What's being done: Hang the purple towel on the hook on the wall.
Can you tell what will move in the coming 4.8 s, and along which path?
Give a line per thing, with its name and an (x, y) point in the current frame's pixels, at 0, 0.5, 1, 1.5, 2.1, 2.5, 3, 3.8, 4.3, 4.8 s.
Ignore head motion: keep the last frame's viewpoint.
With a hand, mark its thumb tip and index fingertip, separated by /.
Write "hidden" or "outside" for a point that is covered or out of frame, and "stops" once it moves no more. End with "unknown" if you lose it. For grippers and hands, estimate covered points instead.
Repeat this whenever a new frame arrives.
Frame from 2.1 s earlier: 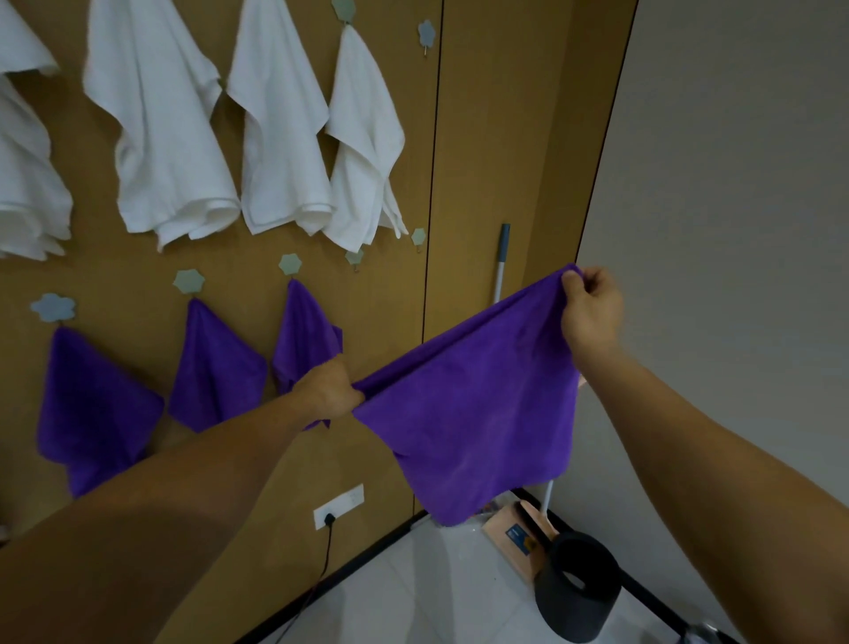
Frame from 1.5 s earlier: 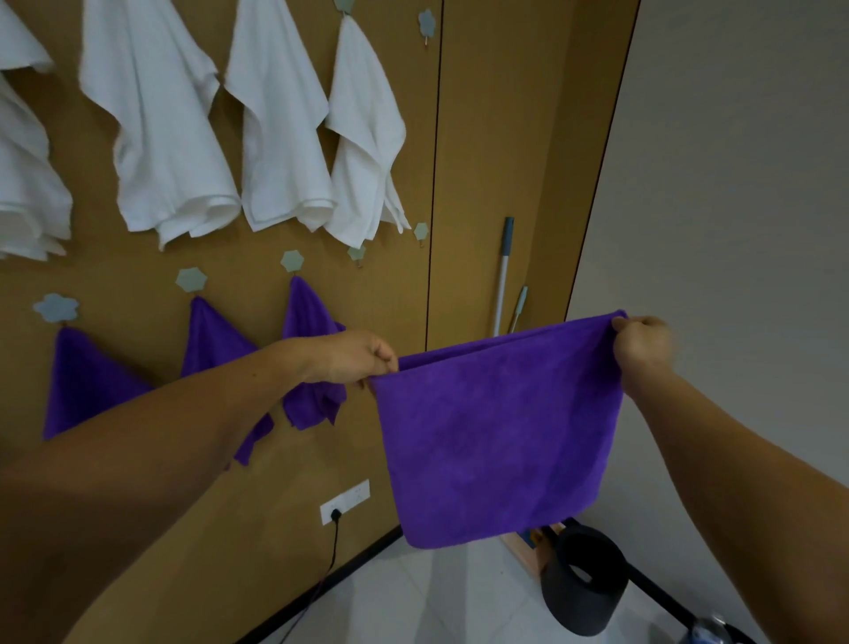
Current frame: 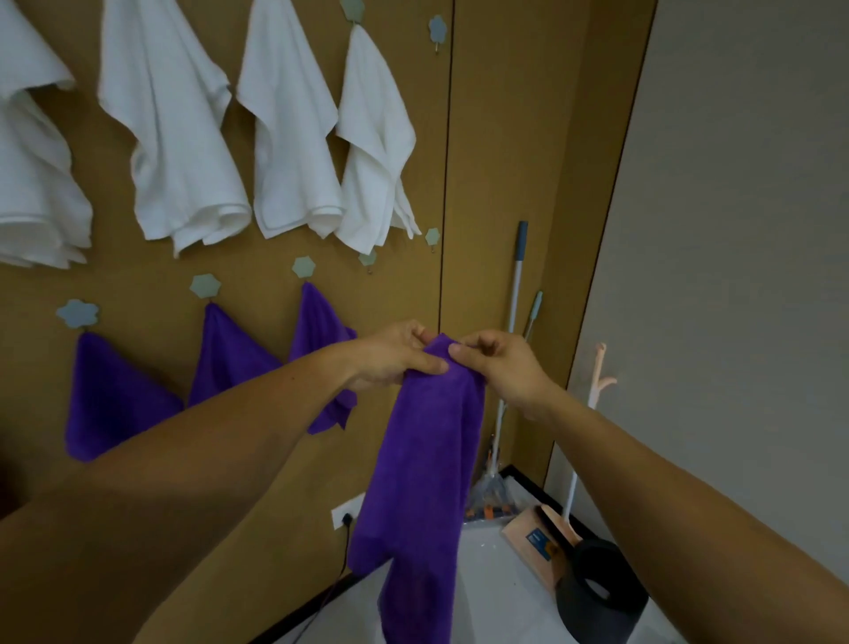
purple towel: (424, 478) (454, 416) (461, 437) (452, 434) (385, 408) (382, 399) (398, 346) (374, 346) (378, 348) (379, 354)
left hand: (446, 370)/(440, 350) (423, 402)/(426, 404) (422, 335)/(434, 348) (364, 388)/(369, 395) (352, 318)/(342, 331) (362, 304)/(365, 319) (376, 277)/(373, 293) (368, 289)/(367, 297) (370, 287)/(363, 273) (370, 314)/(373, 306)
right hand: (449, 349)/(451, 356) (519, 278)/(513, 294) (523, 350)/(523, 323) (498, 348)/(502, 352) (399, 324)/(405, 325) (404, 308)/(413, 305) (400, 273)/(407, 282) (376, 272)/(388, 275) (382, 288)/(375, 277) (389, 300)/(380, 291)

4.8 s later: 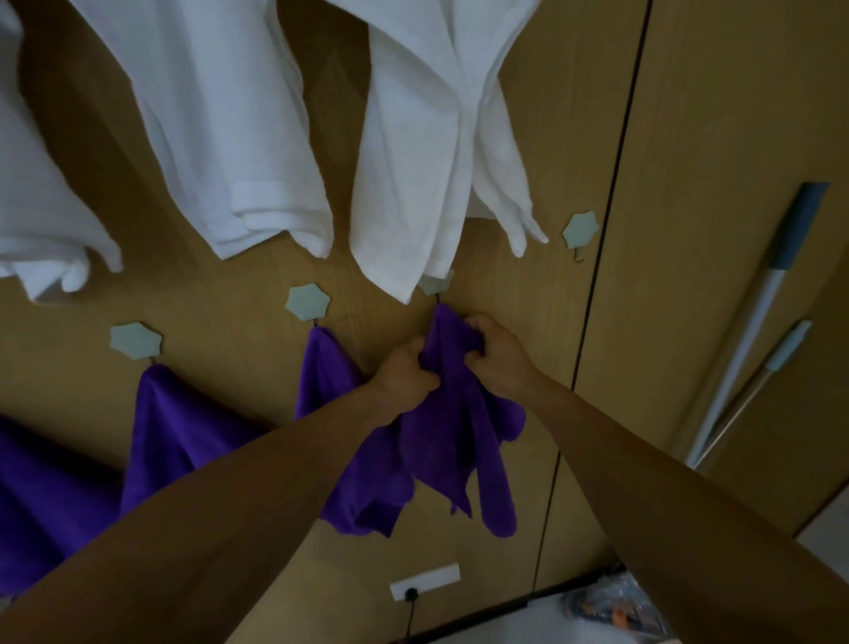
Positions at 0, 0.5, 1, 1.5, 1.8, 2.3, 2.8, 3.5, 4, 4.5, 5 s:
purple towel: (460, 418) (453, 412) (447, 421) (450, 351) stops
left hand: (434, 379)/(443, 360) (450, 377)/(435, 364) (431, 450)/(414, 388) outside outside outside outside outside outside outside outside
right hand: (472, 355)/(459, 333) (473, 373)/(475, 352) (501, 483)/(526, 435) outside outside outside outside outside outside unknown

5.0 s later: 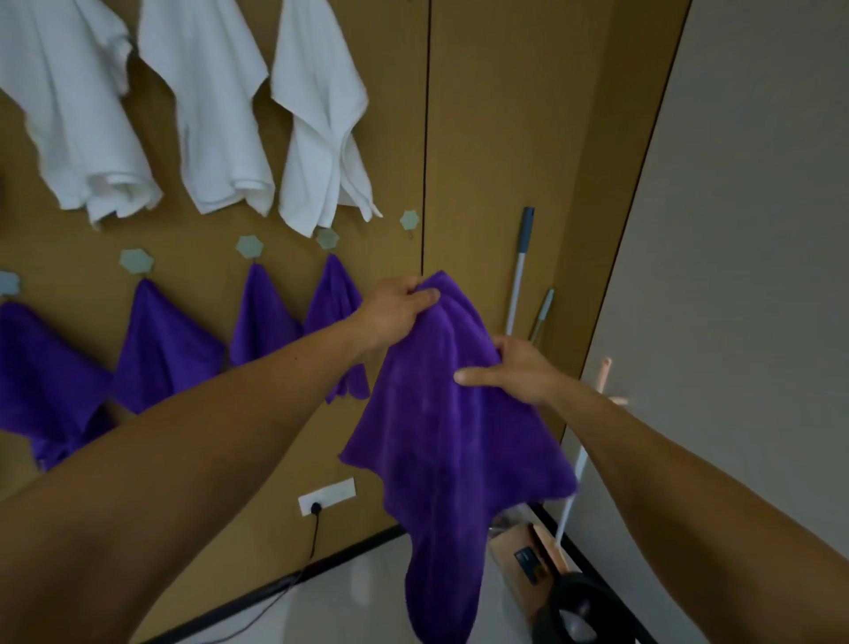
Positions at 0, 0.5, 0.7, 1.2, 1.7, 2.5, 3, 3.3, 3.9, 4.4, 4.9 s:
purple towel: (448, 438) (475, 377) (488, 386) (472, 395) (463, 338) (449, 364) (454, 361) (437, 312) (424, 276) (423, 289) (424, 293)
left hand: (436, 291)/(442, 304) (387, 297)/(375, 317) (384, 304)/(376, 324) (344, 318)/(344, 328) (328, 299)/(334, 287) (350, 315)/(339, 316) (400, 280)/(396, 283) (414, 261)/(415, 273) (389, 228)/(382, 234) (407, 255)/(401, 262) (416, 258)/(404, 244)
right hand: (454, 378)/(461, 361) (539, 343)/(548, 361) (553, 337)/(560, 356) (541, 306)/(551, 318) (543, 257)/(547, 256) (532, 280)/(526, 280) (459, 284)/(463, 289) (453, 264)/(453, 263) (420, 224)/(421, 226) (419, 243)/(425, 244) (416, 255)/(412, 241)

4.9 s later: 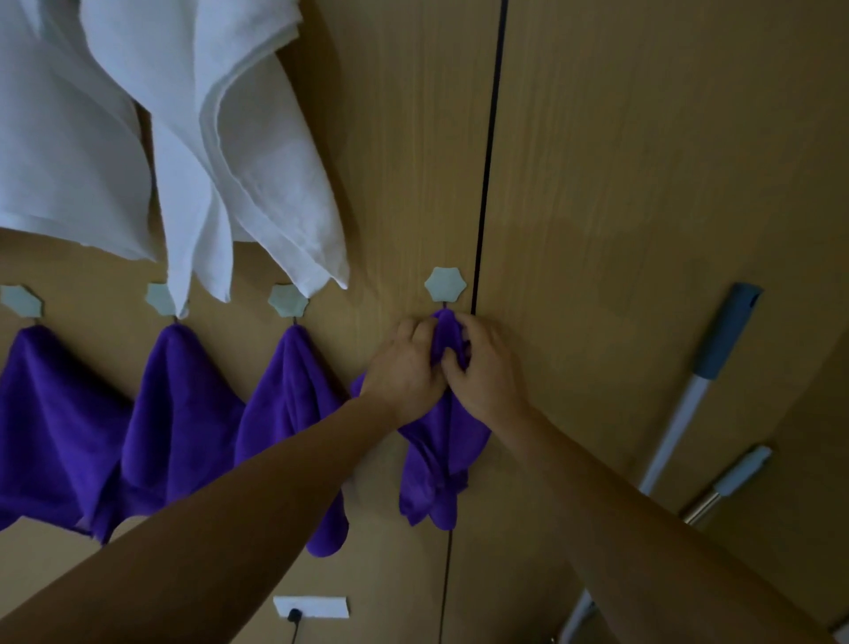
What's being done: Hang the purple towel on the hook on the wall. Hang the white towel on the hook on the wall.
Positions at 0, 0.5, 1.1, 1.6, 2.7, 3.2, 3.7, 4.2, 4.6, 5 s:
purple towel: (440, 428) (446, 431) (446, 446) (429, 458) outside stops
left hand: (445, 356)/(434, 321) (431, 354)/(438, 350) (390, 468)/(405, 454) (437, 418)/(424, 362) outside outside outside outside outside outside
right hand: (446, 349)/(451, 317) (455, 352)/(449, 346) (466, 402)/(458, 387) (450, 410)/(442, 390) outside outside outside outside outside outside

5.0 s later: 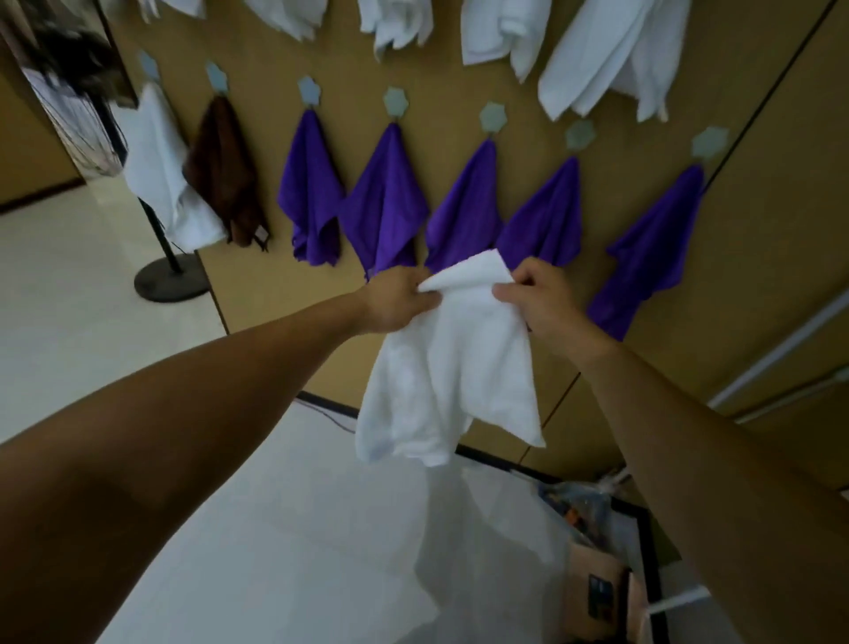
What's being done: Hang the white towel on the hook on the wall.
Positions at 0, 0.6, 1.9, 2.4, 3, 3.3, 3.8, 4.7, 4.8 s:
white towel: (451, 365) (495, 315) (516, 316) (570, 326) (737, 222) (795, 133) outside outside outside
left hand: (436, 298)/(429, 301) (365, 315)/(356, 322) (377, 189)/(405, 180) (517, 141)/(529, 167) (680, 76)/(679, 100) outside outside outside outside
right hand: (491, 293)/(515, 293) (636, 159)/(628, 170) (695, 255)/(733, 241) (807, 215)/(786, 220) (838, 104)/(827, 127) outside outside outside outside

